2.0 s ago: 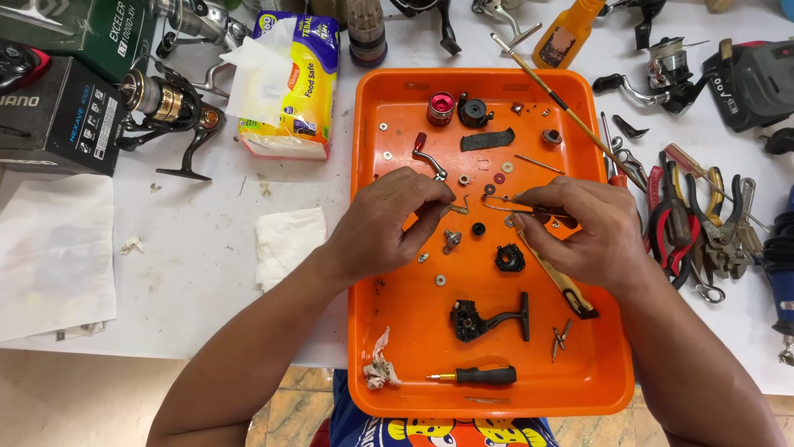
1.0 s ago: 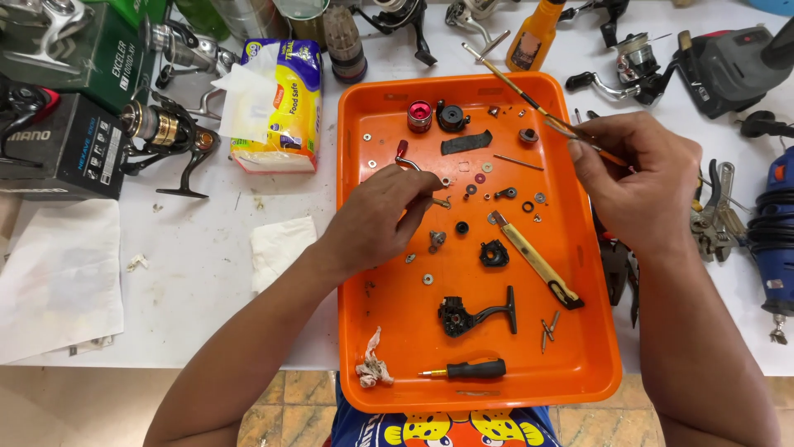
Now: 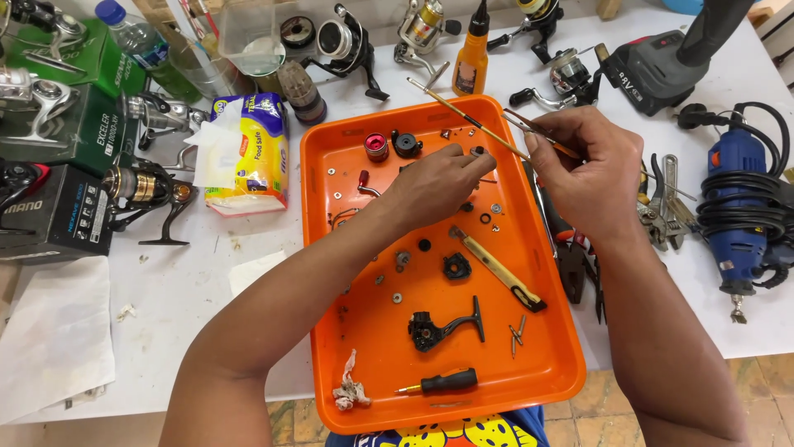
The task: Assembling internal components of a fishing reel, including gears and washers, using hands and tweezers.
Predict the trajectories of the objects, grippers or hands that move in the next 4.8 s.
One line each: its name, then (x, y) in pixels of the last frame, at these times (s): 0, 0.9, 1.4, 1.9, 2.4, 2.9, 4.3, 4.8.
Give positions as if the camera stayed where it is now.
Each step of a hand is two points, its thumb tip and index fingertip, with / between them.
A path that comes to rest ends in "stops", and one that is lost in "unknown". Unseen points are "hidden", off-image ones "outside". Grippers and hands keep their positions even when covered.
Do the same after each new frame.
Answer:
metal tweezers: (541, 134) (544, 133) (543, 134) (523, 138) (508, 136) (507, 145) (487, 163) (469, 175)
crumpled dirty tissue: (350, 386) (350, 386) (350, 386) (350, 386) (351, 320) (353, 236) (337, 172) (339, 178)
left hand: (473, 179)/(492, 163) (463, 183)/(479, 186) (478, 185)/(478, 184) (402, 224)/(400, 198) (352, 389)/(361, 389) (335, 239)/(341, 233) (334, 174)/(327, 176) (344, 179)/(337, 181)
right hand: (531, 132)/(542, 122) (536, 134)/(543, 127) (537, 133)/(543, 126) (515, 138)/(524, 133) (507, 140)/(517, 137) (497, 149)/(502, 144) (482, 166)/(486, 156) (462, 178)/(464, 164)

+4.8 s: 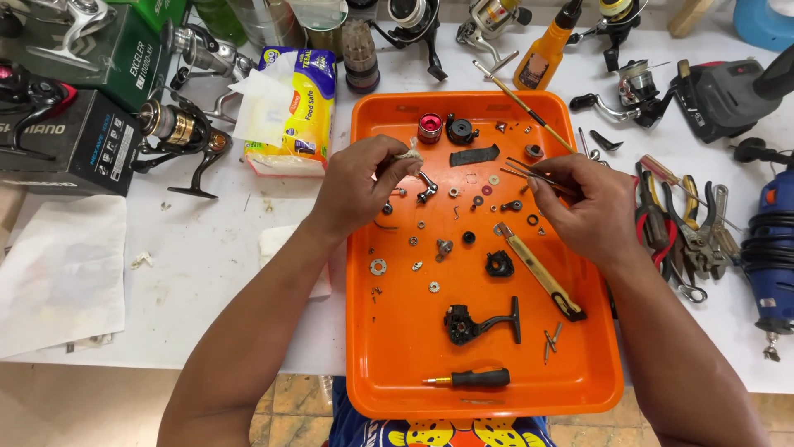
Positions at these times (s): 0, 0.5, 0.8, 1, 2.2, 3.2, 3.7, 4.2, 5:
metal tweezers: (541, 175) (537, 181) (535, 182) (533, 185) (525, 198) (508, 223) (509, 216) (509, 219) (519, 225)
crumpled dirty tissue: (408, 155) (411, 158) (413, 162) (412, 166) (429, 179) (469, 216) (467, 213) (471, 219) (464, 227)
left hand: (417, 157)/(409, 158) (417, 160)/(414, 153) (419, 163)/(416, 155) (422, 166)/(423, 154) (417, 174)/(426, 175) (461, 227)/(459, 221) (457, 211)/(459, 195) (458, 218)/(469, 213) (461, 226)/(458, 207)
right hand: (532, 177)/(537, 163) (529, 183)/(534, 169) (526, 186)/(531, 170) (526, 187)/(528, 172) (518, 203)/(519, 190) (501, 227)/(499, 217) (511, 215)/(512, 204) (501, 222)/(502, 209) (505, 227)/(509, 215)

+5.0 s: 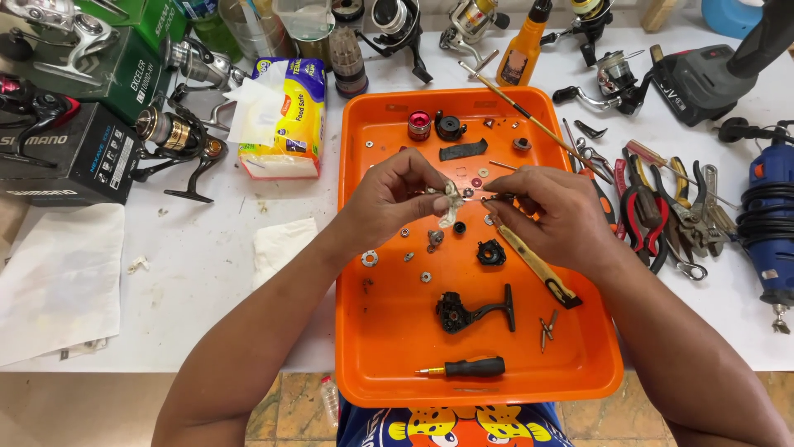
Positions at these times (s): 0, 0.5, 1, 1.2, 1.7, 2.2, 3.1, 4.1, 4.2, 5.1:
metal tweezers: (502, 197) (494, 194) (495, 204) (498, 202) (503, 191) (502, 202) (498, 206) (524, 192) (529, 174) (529, 178)
crumpled dirty tissue: (448, 202) (432, 181) (451, 197) (450, 194) (446, 185) (456, 199) (449, 200) (430, 192) (410, 163) (333, 181)
left hand: (445, 204)/(442, 186) (443, 193)/(434, 166) (455, 198)/(457, 182) (464, 210)/(469, 174) (442, 189)/(446, 175) (450, 201)/(452, 196) (447, 207)/(448, 193) (437, 199)/(444, 163) (414, 170)/(421, 146) (294, 107)/(302, 104)
right hand: (489, 201)/(492, 188) (490, 198)/(490, 183) (484, 205)/(484, 192) (485, 204)/(486, 192) (498, 194)/(497, 181) (489, 205)/(490, 197) (489, 206)/(484, 195) (506, 196)/(506, 183) (519, 183)/(524, 168) (532, 191)/(528, 171)

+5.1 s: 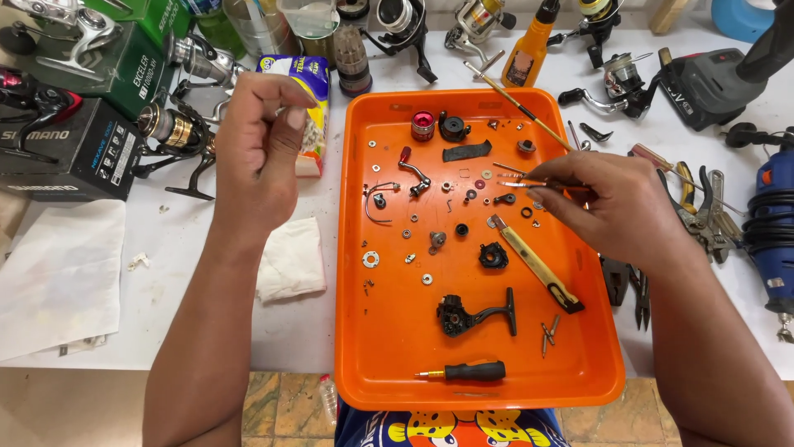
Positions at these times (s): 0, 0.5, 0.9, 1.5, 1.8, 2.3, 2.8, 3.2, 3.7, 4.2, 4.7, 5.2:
metal tweezers: (533, 183) (517, 277) (508, 279) stops
crumpled dirty tissue: (335, 181) (299, 189) (302, 205) (306, 225) (313, 193) (451, 203) (453, 223) (453, 220) (460, 224) (504, 167) (473, 224) (464, 219)
left hand: (297, 107)/(304, 104) (308, 193)/(320, 180) (318, 213)/(317, 192) (315, 242)/(311, 219) (322, 200)/(316, 192) (439, 203)/(443, 184) (455, 232)/(444, 213) (445, 222)/(453, 210) (452, 232)/(446, 223) (340, 176)/(342, 173) (427, 218)/(431, 209) (465, 229)/(467, 228)
right hand: (536, 194)/(532, 174) (530, 288)/(532, 271) (523, 290)/(533, 276) (487, 292)/(482, 268) (498, 245)/(496, 226) (460, 220)/(461, 192) (461, 233)/(457, 209) (466, 221)/(462, 214) (467, 222)/(470, 218) (514, 170)/(508, 161) (478, 218)/(464, 211) (479, 231)/(473, 205)

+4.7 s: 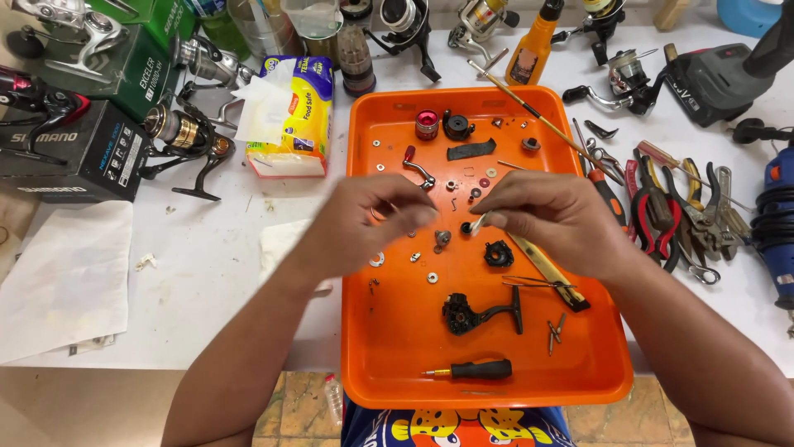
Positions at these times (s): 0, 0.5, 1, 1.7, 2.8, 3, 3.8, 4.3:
crumpled dirty tissue: (479, 222) (470, 217) (467, 233) (461, 236) (462, 237) (462, 239) (464, 229) (462, 229)
left hand: (433, 217)/(437, 208) (472, 227)/(473, 226) (464, 235)/(470, 248) (466, 245)/(466, 248) (463, 248)/(462, 243) (463, 249)/(462, 244) (460, 242)/(460, 234) (459, 232)/(460, 238)
right hand: (484, 216)/(470, 209) (485, 230)/(479, 203) (473, 232)/(470, 229) (473, 237)/(469, 230) (469, 235)/(463, 231) (469, 238)/(467, 235) (469, 228)/(479, 251) (469, 230)/(470, 235)

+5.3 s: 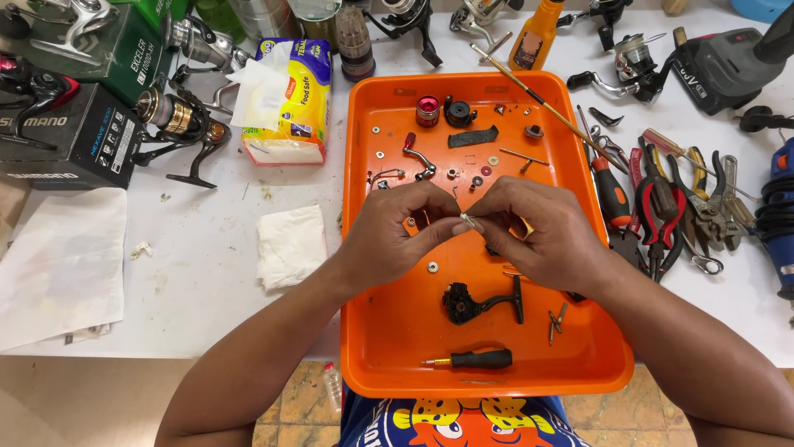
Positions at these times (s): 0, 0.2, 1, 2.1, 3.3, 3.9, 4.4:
metal tweezers: (512, 272) (512, 272) (512, 272) (510, 192) (499, 221) (496, 217) (500, 213)
crumpled dirty tissue: (469, 220) (461, 214) hidden (451, 209) (459, 217) (459, 210) (461, 207)
left hand: (464, 224)/(456, 216) (462, 218)/(453, 207) (433, 192)/(433, 197) (454, 213)/(450, 215) (459, 219)/(462, 228) (458, 214)/(464, 215) (461, 215)/(468, 208)
right hand: (473, 222)/(473, 216) (471, 219)/(465, 211) (530, 246)/(529, 242) (514, 203)/(499, 187) (490, 227)/(480, 207) (477, 217)/(475, 200) (486, 211)/(489, 204)

